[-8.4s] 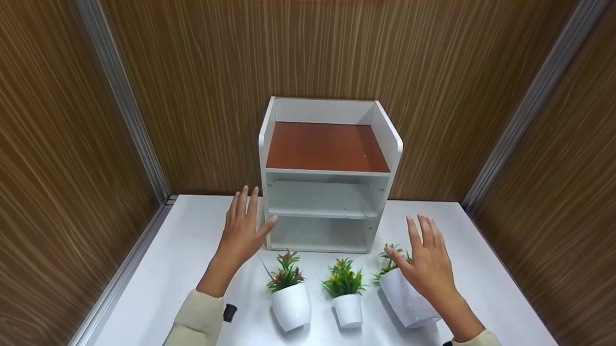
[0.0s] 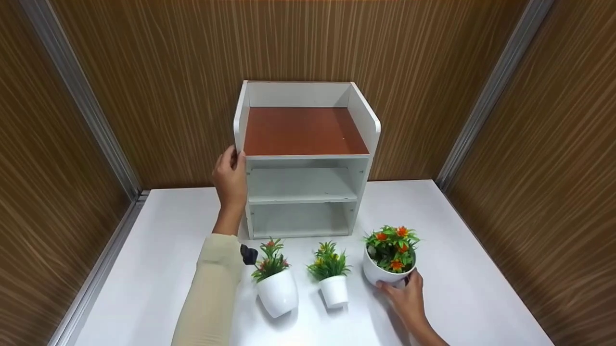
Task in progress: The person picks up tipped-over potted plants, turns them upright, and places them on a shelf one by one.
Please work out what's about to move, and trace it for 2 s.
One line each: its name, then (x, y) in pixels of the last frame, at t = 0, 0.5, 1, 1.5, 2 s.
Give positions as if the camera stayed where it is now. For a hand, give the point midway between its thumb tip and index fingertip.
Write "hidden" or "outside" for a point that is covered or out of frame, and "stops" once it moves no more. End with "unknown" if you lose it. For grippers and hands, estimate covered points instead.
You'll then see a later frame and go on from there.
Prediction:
right hand: (394, 267) (403, 265) (403, 261) stops

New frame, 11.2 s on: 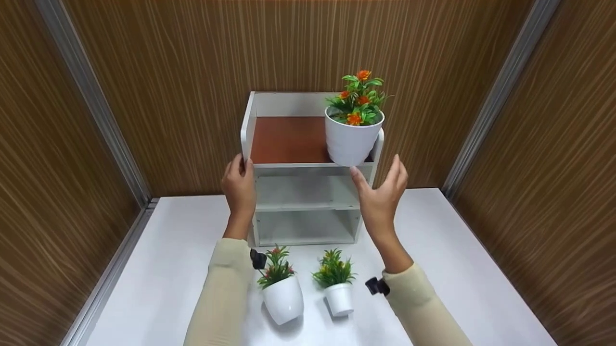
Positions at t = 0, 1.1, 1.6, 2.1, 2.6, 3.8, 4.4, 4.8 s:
small white pot with yellow flowers: (336, 284) (336, 284) (336, 284) (336, 284) (336, 283) (338, 274) (339, 263) (339, 265)
right hand: (379, 160) (363, 251) (358, 271) (355, 281) (348, 287) (351, 279) (352, 269) (351, 271)

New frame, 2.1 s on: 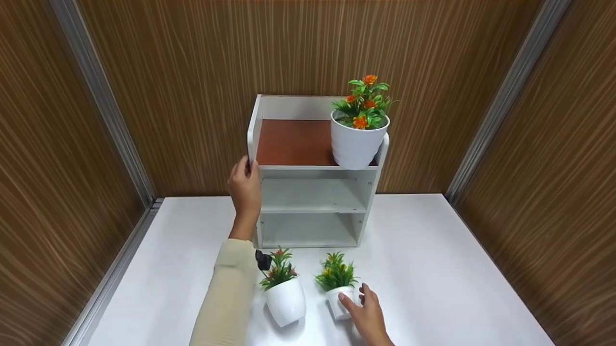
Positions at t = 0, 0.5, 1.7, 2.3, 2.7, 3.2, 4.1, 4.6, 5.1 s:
small white pot with yellow flowers: (339, 286) (338, 286) (341, 277) (342, 266) (342, 268) (346, 272) (345, 270) (345, 273) (346, 276)
right hand: (357, 285) (351, 291) (353, 282) (354, 273) (354, 275) (356, 280) (353, 279) (352, 283) (350, 284)

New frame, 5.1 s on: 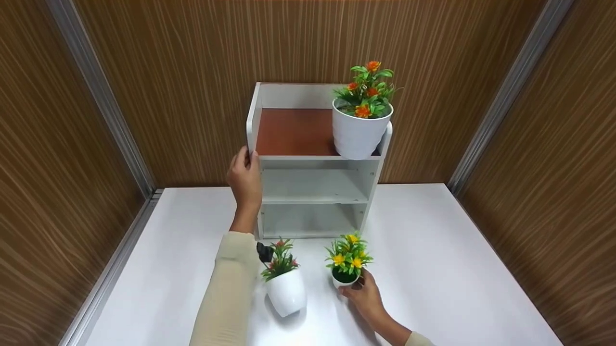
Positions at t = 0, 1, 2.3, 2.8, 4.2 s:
small white pot with yellow flowers: (347, 266) (347, 264) (351, 236) (349, 217) (321, 158)
right hand: (351, 274) (350, 272) (353, 246) (351, 230) (327, 174)

